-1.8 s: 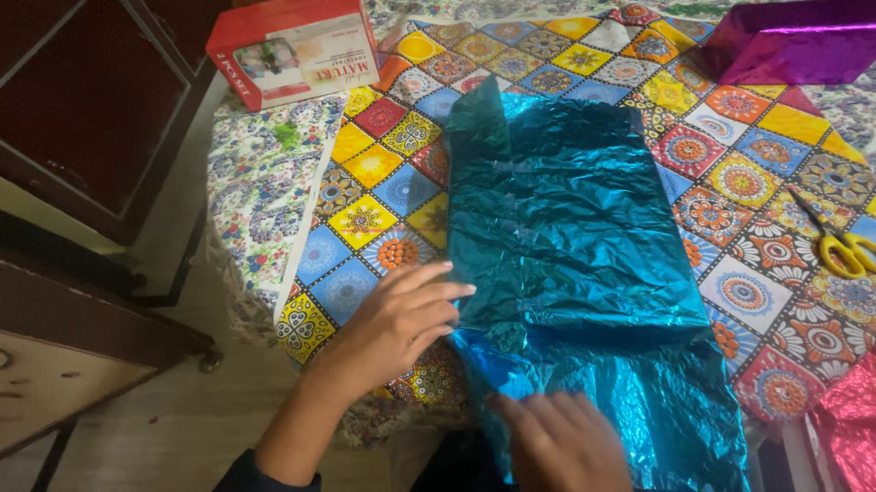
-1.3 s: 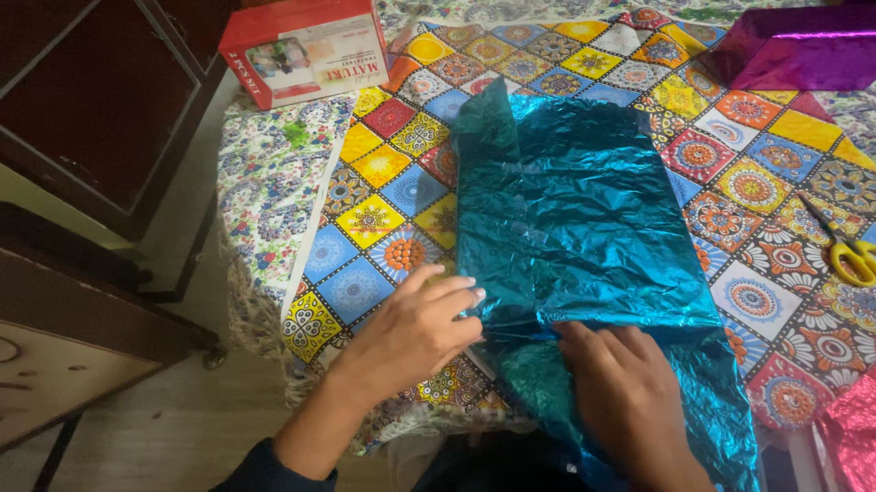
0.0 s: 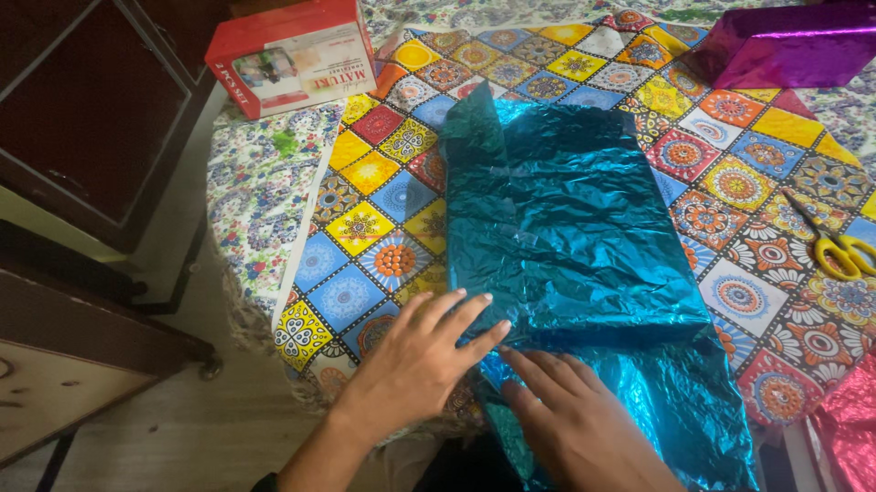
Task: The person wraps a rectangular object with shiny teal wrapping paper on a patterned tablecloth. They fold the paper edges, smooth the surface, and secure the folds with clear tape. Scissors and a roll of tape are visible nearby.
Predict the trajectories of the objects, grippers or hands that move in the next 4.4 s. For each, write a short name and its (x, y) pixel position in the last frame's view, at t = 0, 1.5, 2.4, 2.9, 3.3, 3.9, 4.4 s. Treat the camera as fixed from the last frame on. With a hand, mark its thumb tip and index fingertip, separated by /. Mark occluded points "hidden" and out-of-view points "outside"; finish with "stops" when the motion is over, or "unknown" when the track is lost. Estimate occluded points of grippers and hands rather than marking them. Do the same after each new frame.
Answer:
shiny teal wrapping paper: (575, 271) (579, 269) (583, 264) (584, 259) (589, 250) (585, 247) (572, 248)
left hand: (464, 361)/(502, 323) (489, 346)/(490, 321) (498, 357)/(516, 317) (512, 353)/(519, 329) (517, 357)/(531, 330) (551, 332)/(567, 325) (560, 335)/(616, 312)
right hand: (530, 424)/(514, 384) (573, 352)/(577, 335) (564, 375)/(533, 333) (570, 354)/(561, 335) (579, 345)/(572, 332) (610, 358)/(598, 334) (736, 426)/(745, 423)

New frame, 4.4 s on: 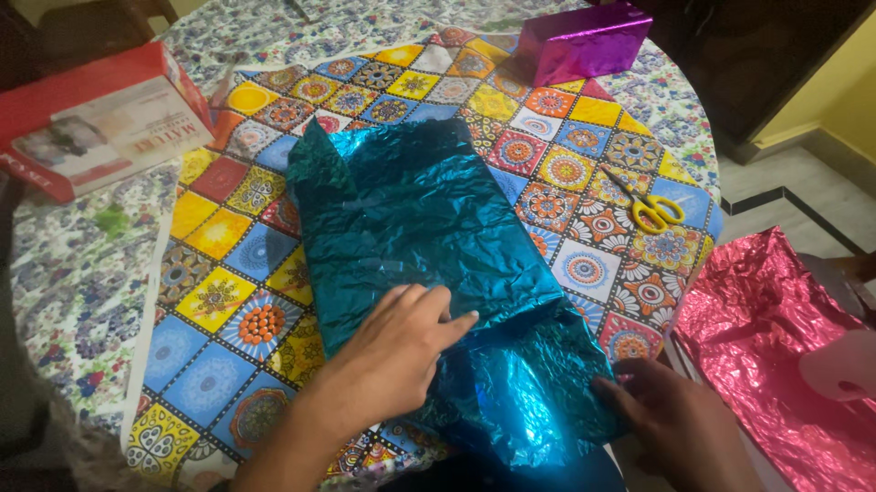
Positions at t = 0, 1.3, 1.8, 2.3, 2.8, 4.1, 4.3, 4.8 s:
left hand: (432, 354)/(476, 318) (428, 362)/(478, 340) (428, 356)/(462, 327) (438, 352)/(452, 335) (446, 353)/(462, 321) (456, 338)/(464, 313) (457, 339)/(464, 313) (458, 346)/(452, 334)
right hand: (608, 388)/(619, 380) (497, 361)/(503, 345) (501, 350)/(494, 337) (486, 348)/(486, 333) (487, 349)/(486, 334) (556, 307)/(549, 287) (555, 324)/(556, 287) (516, 437)/(492, 414)

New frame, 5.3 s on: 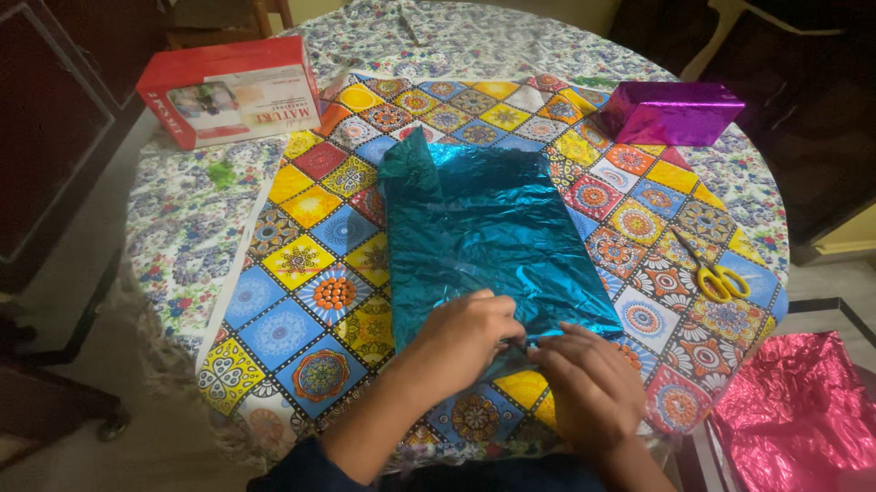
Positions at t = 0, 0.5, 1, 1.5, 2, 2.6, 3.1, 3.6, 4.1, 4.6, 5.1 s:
left hand: (503, 347)/(513, 345) (495, 314)/(510, 309) (474, 290)/(492, 260) (494, 283)/(477, 277) (481, 279)/(475, 276) (482, 271)/(467, 253) (470, 300)/(474, 287) (476, 303)/(480, 291) (484, 306)/(481, 299) (477, 302)/(475, 310) (479, 292)/(473, 293)
right hand: (538, 353)/(539, 349) (527, 305)/(529, 294) (506, 273)/(514, 265) (504, 271)/(512, 268) (528, 265)/(527, 242) (523, 282)/(538, 267) (531, 281)/(521, 275) (520, 306)/(519, 289) (521, 305)/(526, 296) (523, 299)/(526, 297) (522, 302)/(523, 286)

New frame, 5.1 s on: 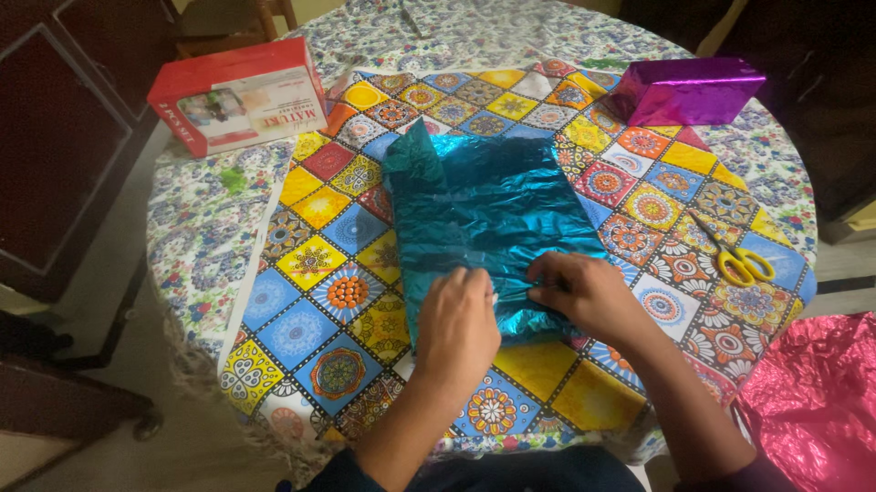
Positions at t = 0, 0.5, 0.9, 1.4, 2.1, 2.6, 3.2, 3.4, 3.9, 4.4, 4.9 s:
left hand: (491, 290)/(486, 292) (507, 341)/(511, 311) (532, 353)/(516, 305) (522, 358)/(518, 306) (493, 337)/(503, 304) (511, 314)/(499, 306) (496, 296)/(492, 305) (495, 294)/(487, 306) (496, 298)/(491, 281) (538, 358)/(524, 307) (523, 360)/(516, 309)
right hand: (536, 298)/(537, 282) (536, 300)/(549, 278) (581, 264)/(572, 248) (561, 344)/(547, 299) (550, 301)/(550, 297) (549, 300)/(553, 298) (558, 302)/(558, 286) (552, 296)/(565, 298) (550, 294)/(558, 270) (554, 291)/(560, 280) (529, 357)/(524, 297)

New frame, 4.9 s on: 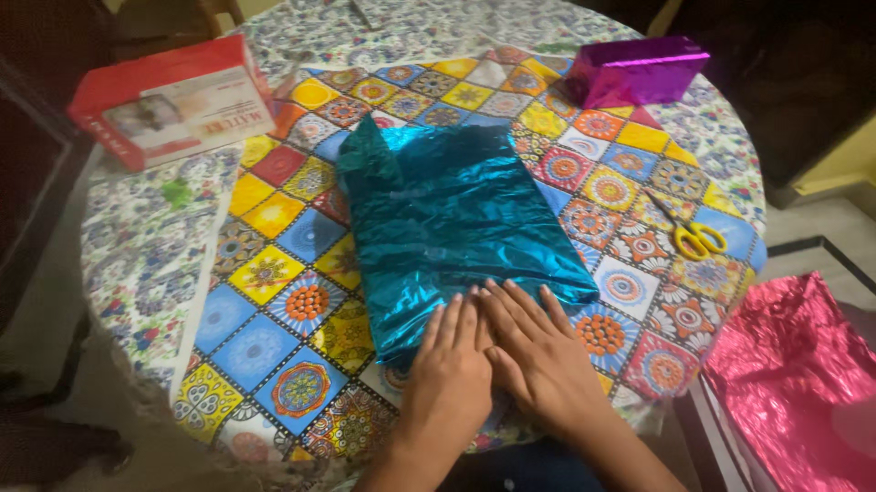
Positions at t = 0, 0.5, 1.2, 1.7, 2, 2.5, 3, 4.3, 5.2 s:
left hand: (488, 354)/(477, 303) (485, 349)/(484, 300) (486, 350)/(490, 297) (476, 341)/(495, 305) (477, 327)/(485, 305) (470, 333)/(497, 305) (469, 335)/(496, 307) (467, 347)/(495, 308) (482, 329)/(497, 312)
right hand: (492, 351)/(483, 291) (528, 327)/(522, 281) (633, 325)/(641, 249) (612, 430)/(597, 403) (496, 454)/(469, 428) (426, 447)/(409, 423) (414, 450)/(394, 437) (456, 404)/(452, 403) (442, 366)/(427, 364)

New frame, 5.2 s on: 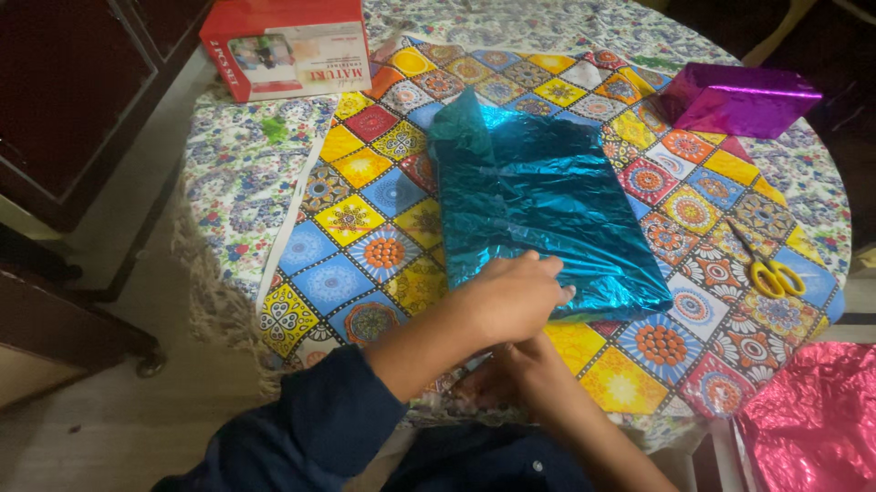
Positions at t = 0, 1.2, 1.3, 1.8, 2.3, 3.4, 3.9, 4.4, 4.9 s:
strip of clear tape: hidden (604, 272) (593, 267) (575, 274) (574, 277) (600, 278) (602, 285) stops
left hand: (551, 311)/(566, 298) (572, 331)/(565, 325) (574, 331)/(564, 319) (580, 333)/(566, 301) (581, 321)/(579, 284) (576, 314)/(566, 302) (573, 313)/(565, 301) (576, 311)/(570, 269) (566, 321)/(597, 274)
right hand: (502, 337)/(484, 334) (627, 279)/(622, 270) (620, 275)/(611, 263) (610, 287)/(595, 279) (614, 293)/(597, 285) (632, 297)/(639, 271) (621, 295)/(655, 269) (633, 286)/(652, 277) (624, 294)/(647, 280)

